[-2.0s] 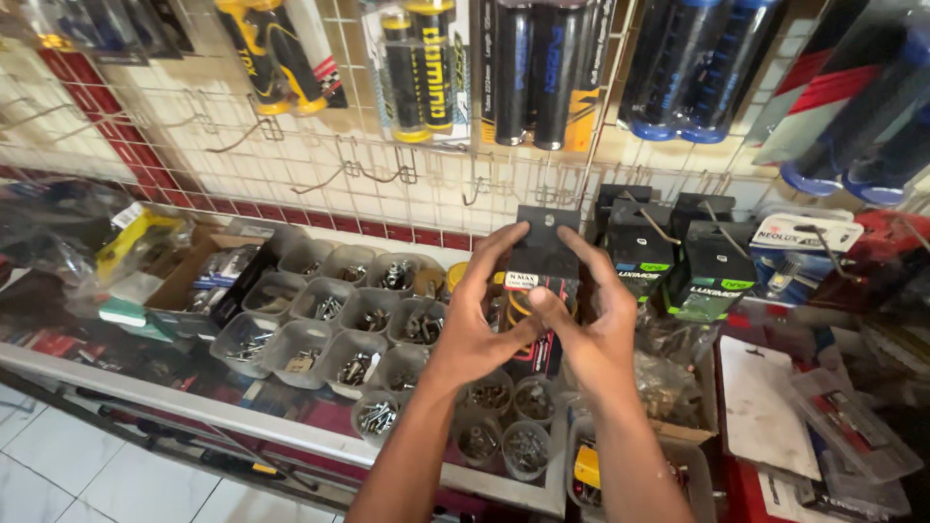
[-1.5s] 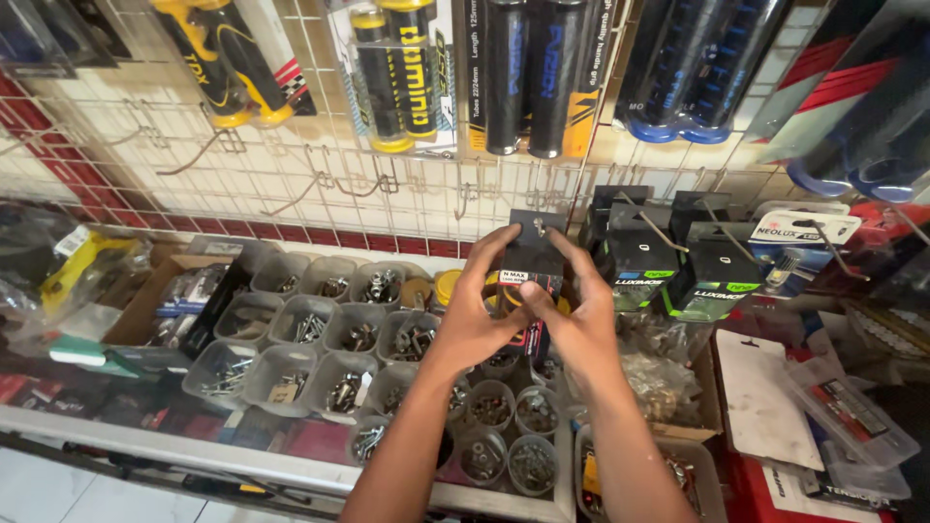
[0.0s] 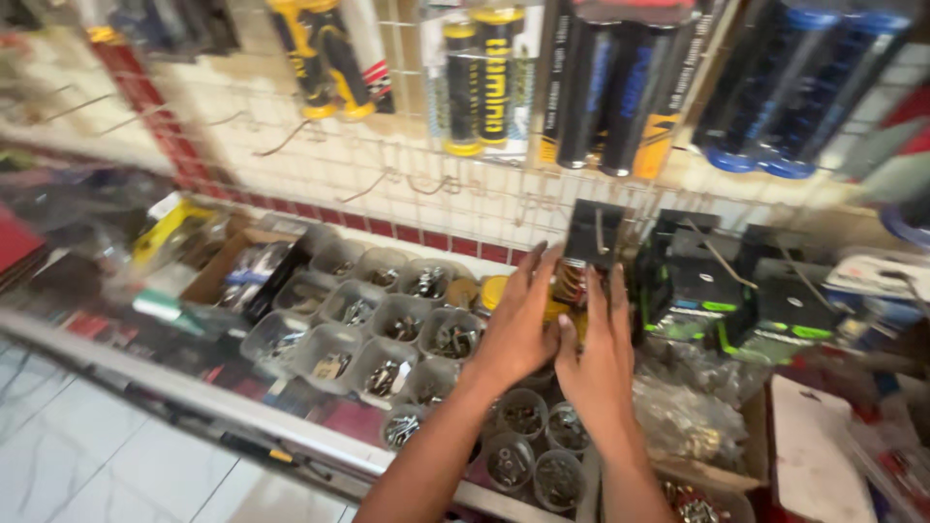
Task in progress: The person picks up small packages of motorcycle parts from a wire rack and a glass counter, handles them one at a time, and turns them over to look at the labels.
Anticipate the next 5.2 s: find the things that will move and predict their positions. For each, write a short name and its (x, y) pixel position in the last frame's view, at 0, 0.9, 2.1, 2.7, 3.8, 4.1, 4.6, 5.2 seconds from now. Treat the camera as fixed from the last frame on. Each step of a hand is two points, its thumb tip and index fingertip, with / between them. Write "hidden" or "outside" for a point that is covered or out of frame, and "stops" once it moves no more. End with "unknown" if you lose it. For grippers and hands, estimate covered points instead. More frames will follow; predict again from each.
left hand: (554, 321)/(554, 243) outside unknown
right hand: (566, 322)/(593, 269) outside unknown

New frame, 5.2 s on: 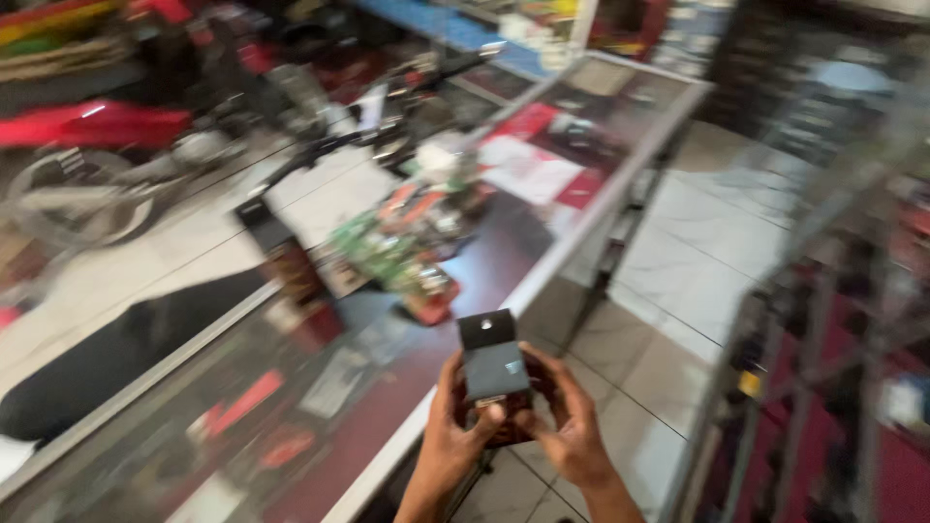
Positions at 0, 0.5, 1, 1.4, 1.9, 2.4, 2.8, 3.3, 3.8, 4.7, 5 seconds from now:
black hang-tab box with yellow spring picture: (496, 378) (818, 446) outside outside outside hidden hidden hidden hidden hidden hidden
left hand: (503, 405)/(473, 345) (744, 470)/(720, 392) outside outside outside unknown
right hand: (512, 416)/(524, 347) (750, 474)/(786, 417) outside outside outside unknown

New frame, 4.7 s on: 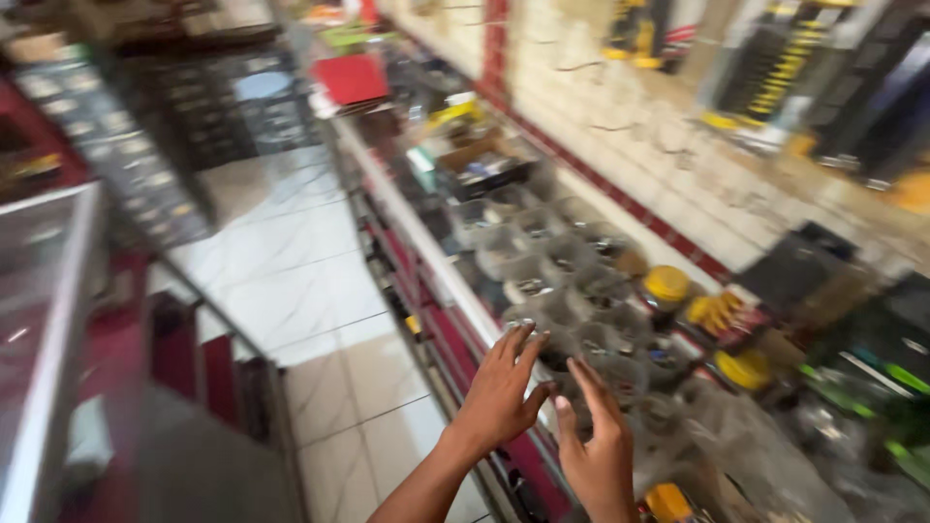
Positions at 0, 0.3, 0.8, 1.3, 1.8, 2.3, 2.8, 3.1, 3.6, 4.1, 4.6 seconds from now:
left hand: (549, 387)/(544, 332) (456, 409)/(438, 354) (284, 492)/(247, 441) outside outside outside outside outside outside outside outside
right hand: (563, 399)/(575, 362) (470, 402)/(475, 366) (283, 482)/(275, 440) outside outside outside outside outside outside outside outside

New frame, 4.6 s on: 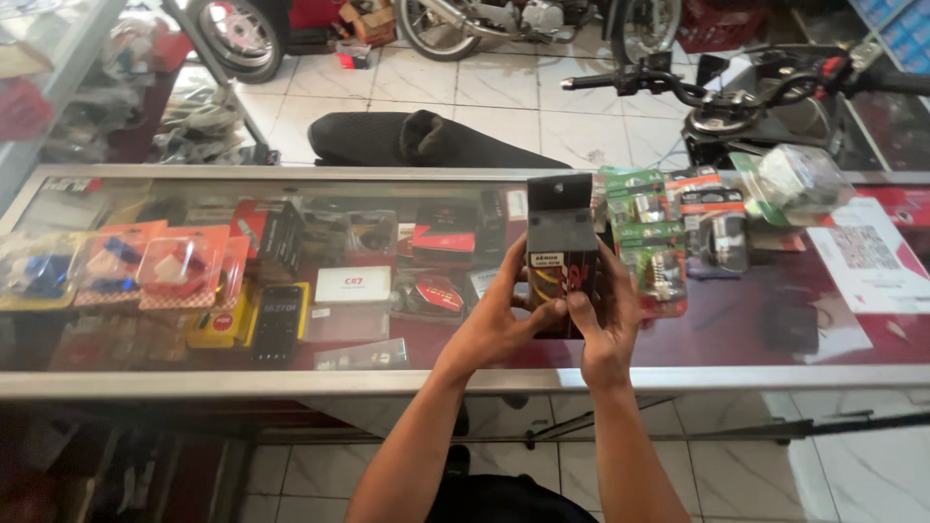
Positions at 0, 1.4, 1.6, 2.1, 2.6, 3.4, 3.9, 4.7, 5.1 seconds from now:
black hang-tab box with yellow spring picture: (562, 259) outside outside outside outside outside outside hidden hidden
left hand: (566, 308)/(535, 231) outside/(774, 513) outside outside outside outside unknown
right hand: (575, 292)/(596, 243) outside outside outside outside outside unknown

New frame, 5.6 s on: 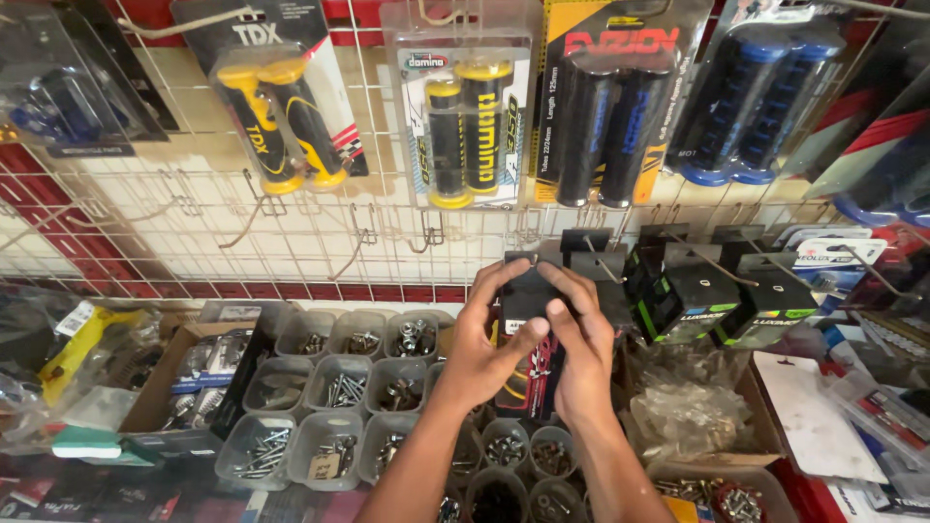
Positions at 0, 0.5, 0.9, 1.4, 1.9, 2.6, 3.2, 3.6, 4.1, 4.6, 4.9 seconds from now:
black hang-tab box with yellow spring picture: (529, 334) (510, 307) (511, 283) (515, 283) (516, 285) (516, 285) hidden hidden hidden hidden hidden
left hand: (545, 324)/(527, 267) (521, 297)/(511, 256) (511, 286)/(508, 236) (514, 293)/(510, 241) (509, 317)/(482, 263) (461, 503)/(436, 460) outside outside unknown
right hand: (552, 306)/(543, 272) (530, 290)/(527, 261) (524, 273)/(534, 243) (521, 284)/(539, 251) (511, 325)/(546, 283) (474, 497)/(457, 463) outside outside unknown

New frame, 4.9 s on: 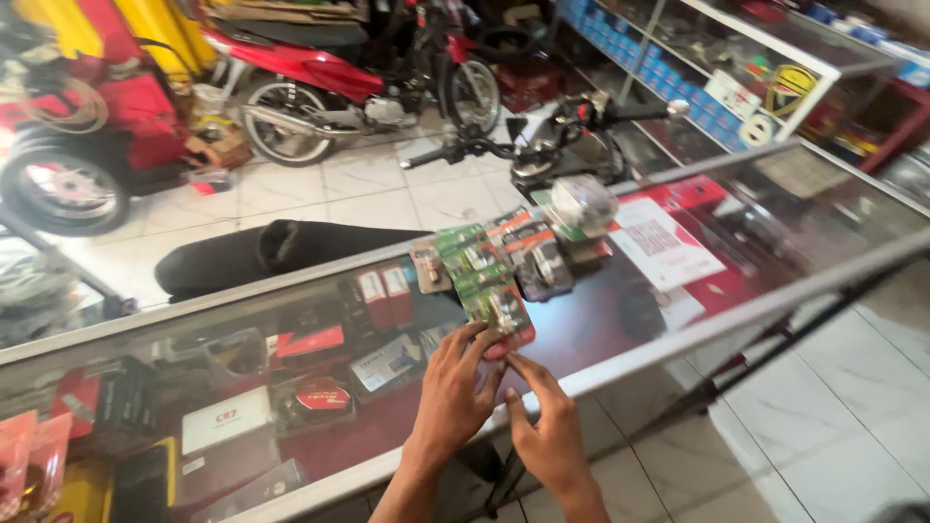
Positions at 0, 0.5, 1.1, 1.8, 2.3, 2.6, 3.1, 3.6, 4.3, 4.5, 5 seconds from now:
small gray-brown bulb blister pack: (430, 267) (430, 267) (431, 274) (428, 293) (415, 321) (414, 317) (428, 309) (473, 318) (525, 356) (566, 368) (766, 446)
left hand: (498, 371)/(494, 334) (461, 298)/(406, 246) (451, 306)/(420, 228) (441, 323)/(418, 261) (434, 347)/(405, 282) (436, 339)/(398, 275) (447, 332)/(404, 265) (462, 324)/(464, 311) (509, 360)/(520, 375) (548, 374)/(558, 386) (757, 419)/(756, 432)
right hand: (511, 392)/(511, 352) (450, 357)/(447, 314) (437, 349)/(439, 304) (448, 343)/(441, 309) (442, 345)/(441, 306) (443, 345)/(438, 310) (451, 325)/(450, 301) (490, 327)/(485, 321) (539, 367)/(533, 367) (580, 382)/(577, 378) (757, 462)/(749, 454)

